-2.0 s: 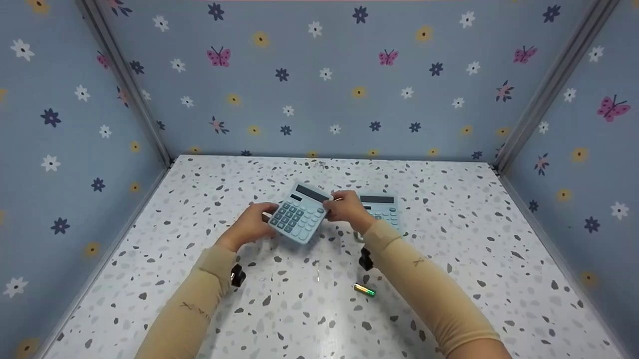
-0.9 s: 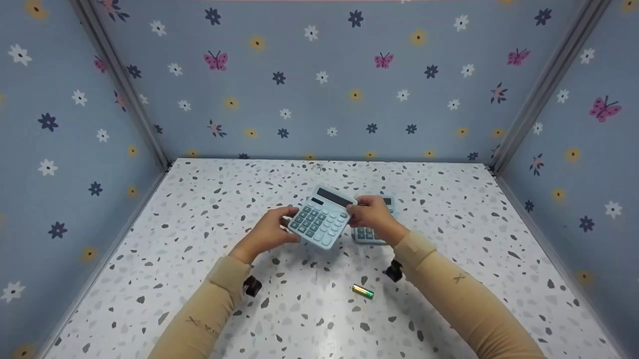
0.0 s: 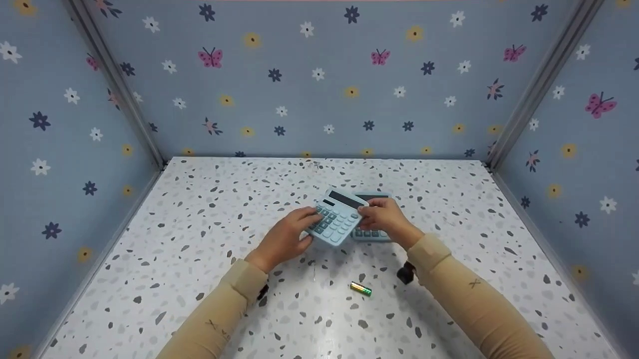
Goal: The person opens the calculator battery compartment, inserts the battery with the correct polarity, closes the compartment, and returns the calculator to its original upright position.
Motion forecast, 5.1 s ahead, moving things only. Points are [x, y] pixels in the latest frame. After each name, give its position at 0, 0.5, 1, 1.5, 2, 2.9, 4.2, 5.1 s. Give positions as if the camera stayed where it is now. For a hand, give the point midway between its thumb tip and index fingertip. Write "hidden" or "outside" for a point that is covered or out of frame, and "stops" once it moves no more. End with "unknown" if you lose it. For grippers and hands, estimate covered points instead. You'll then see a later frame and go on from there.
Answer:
left hand: [311, 221] [317, 221] [320, 218] [315, 212] [314, 205] [326, 210] stops
right hand: [351, 206] [354, 206] [356, 203] [358, 200] [359, 194] [364, 186] [354, 198] [352, 200]

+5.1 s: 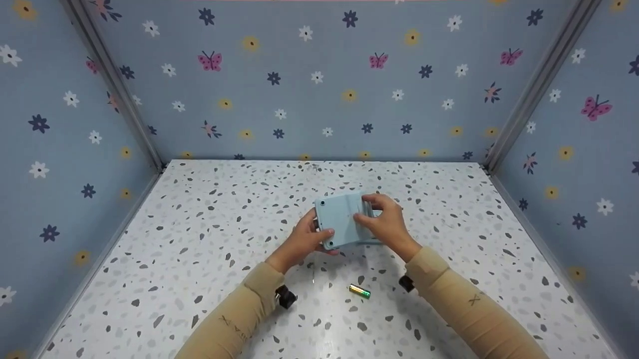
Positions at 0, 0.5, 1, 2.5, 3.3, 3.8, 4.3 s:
light blue calculator: [343, 219] [340, 221] [340, 220] [338, 219] [333, 216] stops
light blue battery cover: [363, 211] [362, 212] [362, 212] [364, 212] [370, 214] [376, 217] [379, 228]
left hand: [326, 213] [323, 213] [322, 212] [319, 211] [313, 210] stops
right hand: [351, 202] [348, 203] [348, 206] [355, 205] [361, 208] [366, 213] [369, 225]

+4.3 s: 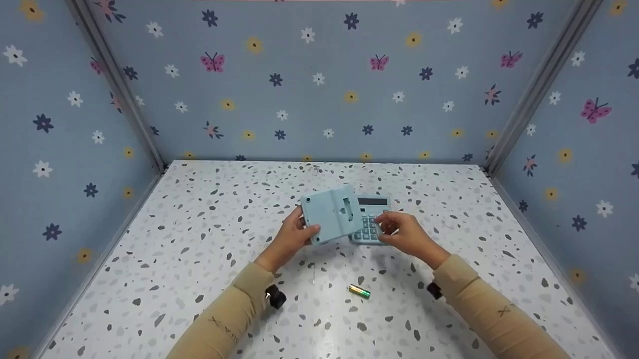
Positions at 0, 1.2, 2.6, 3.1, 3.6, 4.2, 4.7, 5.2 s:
light blue battery cover: [379, 228] [387, 257] [388, 264] hidden hidden hidden hidden hidden
right hand: [370, 226] [380, 255] [380, 258] [373, 255] [362, 262] [353, 274] [349, 281] [350, 288]

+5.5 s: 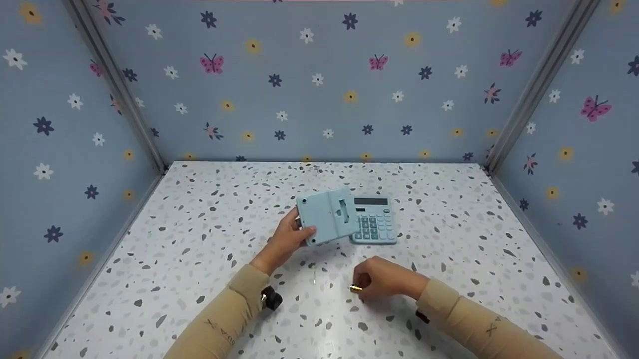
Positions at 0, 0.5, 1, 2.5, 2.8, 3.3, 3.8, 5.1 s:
green and gold battery: [358, 290] [356, 284] [357, 266] [361, 241] [361, 240] [362, 236] [364, 232] [360, 220]
right hand: [352, 289] [351, 284] [351, 266] [354, 243] [354, 241] [353, 234] [356, 227] [353, 212]

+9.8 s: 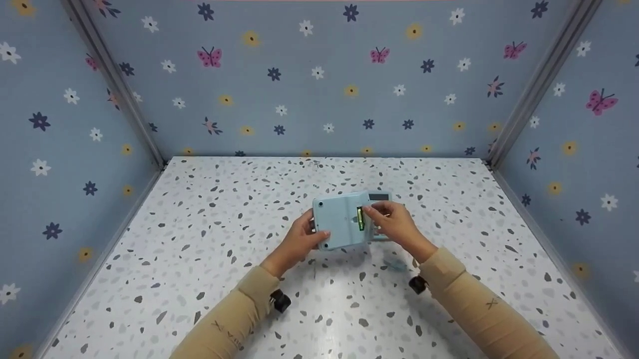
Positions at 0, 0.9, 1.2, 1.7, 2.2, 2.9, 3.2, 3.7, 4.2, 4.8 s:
light blue battery cover: [394, 264] [394, 264] [394, 264] [394, 264] [394, 264] [391, 263] [392, 264] [393, 267] [392, 265] [389, 243]
right hand: [359, 204] [368, 220] [371, 227] [375, 237] [381, 253] [385, 260] [390, 263] [391, 266] [390, 261] [381, 240]

